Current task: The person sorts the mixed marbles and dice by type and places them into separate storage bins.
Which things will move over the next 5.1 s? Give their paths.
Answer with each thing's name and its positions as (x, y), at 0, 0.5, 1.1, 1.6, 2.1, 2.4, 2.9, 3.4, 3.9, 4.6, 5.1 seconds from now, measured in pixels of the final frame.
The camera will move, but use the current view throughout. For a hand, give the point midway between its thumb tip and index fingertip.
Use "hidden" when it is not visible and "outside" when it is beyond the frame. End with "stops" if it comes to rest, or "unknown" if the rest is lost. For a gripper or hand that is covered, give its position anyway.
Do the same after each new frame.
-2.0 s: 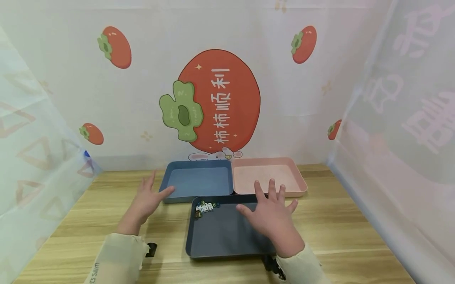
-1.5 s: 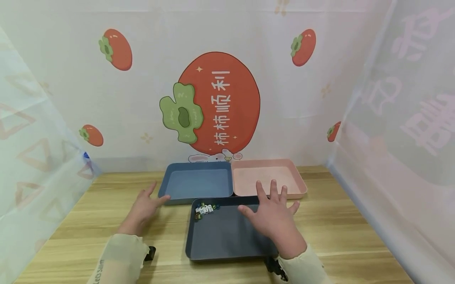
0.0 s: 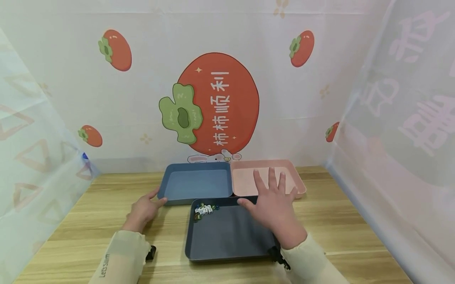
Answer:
right hand: (248, 186) (250, 159) (237, 164) (213, 187) (209, 205) (210, 209) (210, 212) (210, 213) (210, 214) (209, 214) (212, 206)

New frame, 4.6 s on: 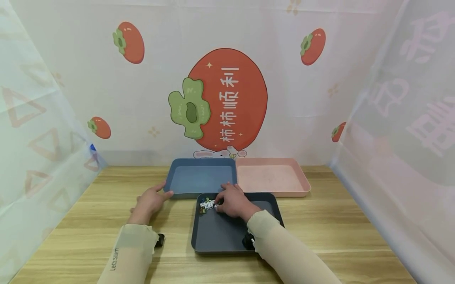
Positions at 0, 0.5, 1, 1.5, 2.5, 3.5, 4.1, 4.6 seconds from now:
small white die: (216, 206) (219, 200) (233, 183) (259, 163) (272, 171) hidden hidden (269, 179)
right hand: (215, 209) (218, 201) (232, 184) (259, 165) (274, 171) (271, 180) (270, 178) (259, 155)

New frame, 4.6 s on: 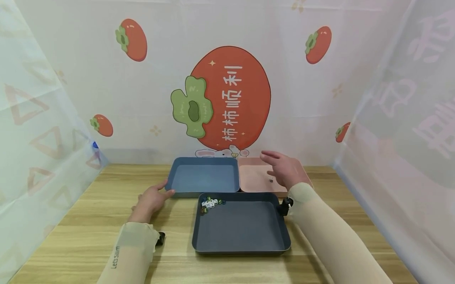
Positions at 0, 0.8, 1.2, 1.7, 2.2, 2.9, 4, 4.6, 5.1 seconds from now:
dark blue glass marble: (224, 202) (224, 202) (224, 202) (224, 202) (224, 202) (226, 203) (224, 180) (227, 175) (223, 169)
right hand: (262, 155) (222, 192) (222, 201) (224, 204) (225, 204) (226, 207) (224, 182) (228, 174) (223, 168)

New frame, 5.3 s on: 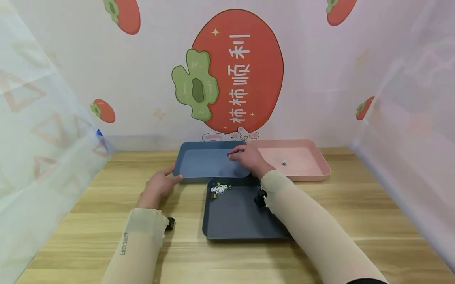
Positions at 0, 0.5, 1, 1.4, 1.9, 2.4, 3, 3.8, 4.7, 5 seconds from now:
dark blue glass marble: (229, 156) (229, 162) (231, 162) (231, 163) (231, 171) hidden hidden hidden hidden hidden
right hand: (229, 157) (229, 163) (232, 165) (231, 165) (231, 166) (229, 161) (233, 161) (223, 182) (228, 188) (229, 188)

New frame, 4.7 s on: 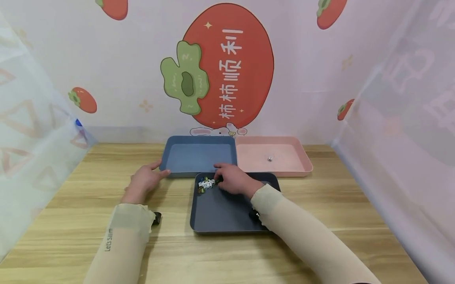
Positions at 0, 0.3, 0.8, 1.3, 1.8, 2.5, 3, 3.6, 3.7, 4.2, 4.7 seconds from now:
green glass marble: (217, 182) (217, 182) (217, 182) (218, 184) (218, 183) (216, 181) (227, 155) (228, 155) (228, 155) (227, 156) (229, 159)
right hand: (216, 184) (217, 183) (217, 185) (217, 187) (218, 188) (216, 184) (227, 154) stops

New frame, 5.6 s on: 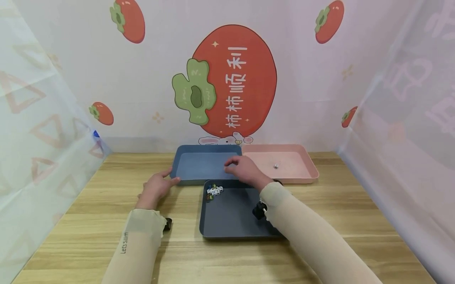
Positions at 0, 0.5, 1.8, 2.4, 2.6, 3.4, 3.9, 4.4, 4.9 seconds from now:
small white die: (220, 189) (220, 189) (223, 191) (223, 192) (224, 192) (228, 180) (262, 154) (282, 163) (282, 164)
right hand: (224, 169) (222, 186) (223, 192) (223, 194) (223, 194) (228, 182) (261, 156) (283, 165) (284, 164)

